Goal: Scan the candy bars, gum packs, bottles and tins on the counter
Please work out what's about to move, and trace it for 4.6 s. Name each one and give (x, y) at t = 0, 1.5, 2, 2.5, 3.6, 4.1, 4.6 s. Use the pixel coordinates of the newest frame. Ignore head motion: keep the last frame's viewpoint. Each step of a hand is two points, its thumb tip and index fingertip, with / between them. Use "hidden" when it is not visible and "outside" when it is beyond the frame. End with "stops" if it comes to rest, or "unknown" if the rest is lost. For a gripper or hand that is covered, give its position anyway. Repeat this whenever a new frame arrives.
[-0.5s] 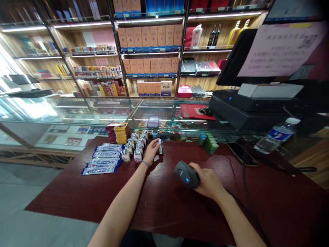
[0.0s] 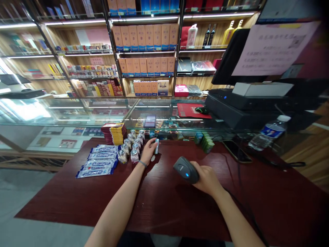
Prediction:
gray handheld barcode scanner: (186, 170) hidden (248, 165) (225, 163) (185, 171) (183, 176) (190, 167)
small blue gum pack: (157, 146) (199, 140) stops
small blue gum pack: hidden (153, 138) (153, 138) (153, 138) (158, 143) stops
left hand: (158, 142)/(156, 138) (199, 142)/(198, 138) (199, 143)/(195, 136) (158, 139)/(153, 132) (159, 141)/(157, 137) (159, 141)/(158, 138) (157, 138)/(157, 135)

